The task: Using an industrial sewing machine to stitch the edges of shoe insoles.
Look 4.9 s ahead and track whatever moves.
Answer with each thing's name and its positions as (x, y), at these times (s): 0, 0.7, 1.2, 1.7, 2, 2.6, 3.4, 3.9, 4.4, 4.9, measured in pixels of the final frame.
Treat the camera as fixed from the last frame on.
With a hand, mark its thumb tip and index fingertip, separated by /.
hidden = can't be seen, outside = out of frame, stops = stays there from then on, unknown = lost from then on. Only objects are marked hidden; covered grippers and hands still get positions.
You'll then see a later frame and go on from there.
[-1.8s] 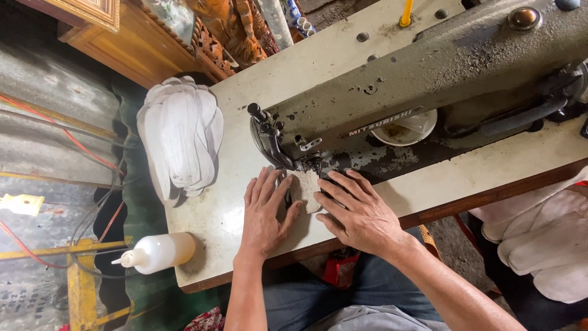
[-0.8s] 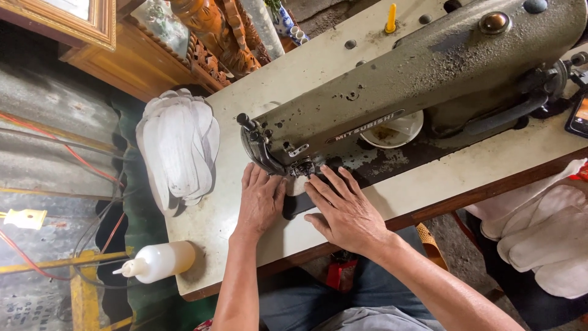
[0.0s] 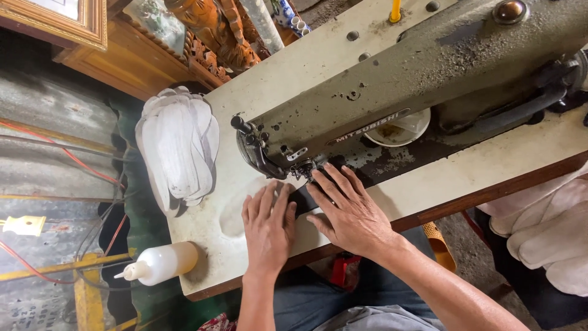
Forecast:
white fabric shoe insole: (252, 202) (295, 210) (297, 213) (298, 216) (296, 213) (297, 215) (297, 214) (298, 213) stops
left hand: (292, 204)/(287, 186) (318, 235)/(309, 212) (326, 255)/(315, 232) (333, 278)/(309, 234) (305, 266)/(311, 238) (309, 261)/(314, 239) (314, 259)/(312, 238) (313, 260)/(314, 238) (316, 258)/(313, 236) (316, 258)/(307, 229)
right hand: (308, 218)/(309, 187) (319, 210)/(311, 189) (321, 210)/(310, 190) outside outside outside unknown

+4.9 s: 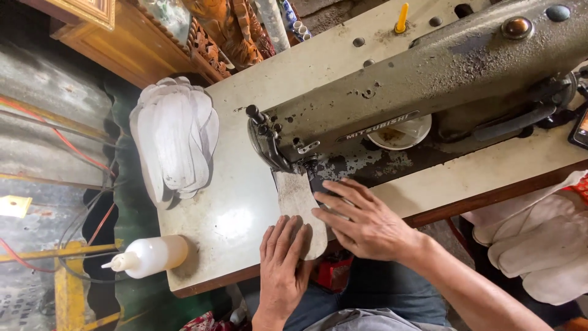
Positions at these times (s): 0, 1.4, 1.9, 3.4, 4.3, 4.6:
white fabric shoe insole: (299, 205) (298, 193) (298, 188) (294, 183) (291, 179) (289, 178)
left hand: (313, 255)/(306, 225) (310, 233)/(297, 206) (308, 228)/(293, 199) (288, 192)/(285, 174) (291, 187)/(288, 171) (290, 185)/(286, 171)
right hand: (333, 229)/(314, 209) (326, 218)/(313, 201) (326, 218)/(316, 201) (305, 219)/(302, 190) (303, 218)/(304, 188) (301, 218)/(306, 186)

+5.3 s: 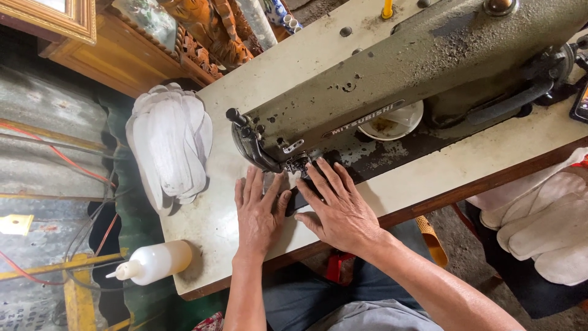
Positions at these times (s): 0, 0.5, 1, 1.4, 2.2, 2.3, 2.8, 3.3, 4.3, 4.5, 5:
white fabric shoe insole: (271, 181) (249, 195) (268, 205) (283, 203) (289, 212) (290, 213) (292, 204) (292, 200) (293, 191) (293, 190) (291, 184)
left hand: (290, 192)/(282, 176) (293, 201)/(279, 181) (293, 211)/(283, 189) (295, 227)/(287, 201) (317, 258)/(304, 232) (320, 260)/(308, 233) (295, 237)/(294, 216) (301, 233)/(297, 214) (299, 223)/(296, 200) (299, 221)/(295, 198) (296, 213)/(289, 191)
right hand: (296, 217)/(297, 183) (296, 217)/(299, 184) (299, 216)/(299, 180) (301, 214)/(301, 180) (309, 206)/(303, 184) (310, 206)/(305, 185) (312, 205)/(306, 185) (312, 203)/(306, 183) (312, 204)/(307, 183) (313, 203)/(307, 184) (308, 207)/(307, 186)

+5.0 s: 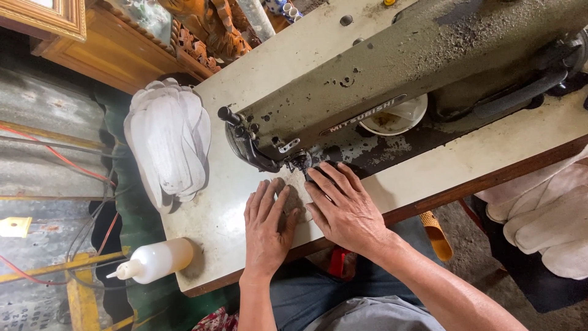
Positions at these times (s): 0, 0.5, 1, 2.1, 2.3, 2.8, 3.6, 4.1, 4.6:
white fabric shoe insole: (289, 182) (290, 180) (289, 179) (284, 176) (283, 176) (283, 175) (280, 174) (251, 193) (268, 198)
left hand: (295, 211)/(288, 188) (296, 207)/(285, 184) (297, 207)/(287, 184) (290, 190)/(279, 170) (290, 188)/(280, 166) (286, 182)/(280, 167) (286, 185)/(278, 168) (295, 196)/(284, 176) (292, 205)/(281, 188)

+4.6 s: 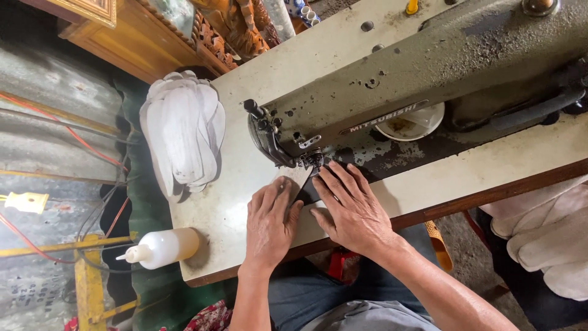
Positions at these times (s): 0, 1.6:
white fabric shoe insole: (279, 194) (312, 198)
left hand: (302, 203)/(292, 186) (352, 250)/(315, 203)
right hand: (313, 210)/(314, 183) outside

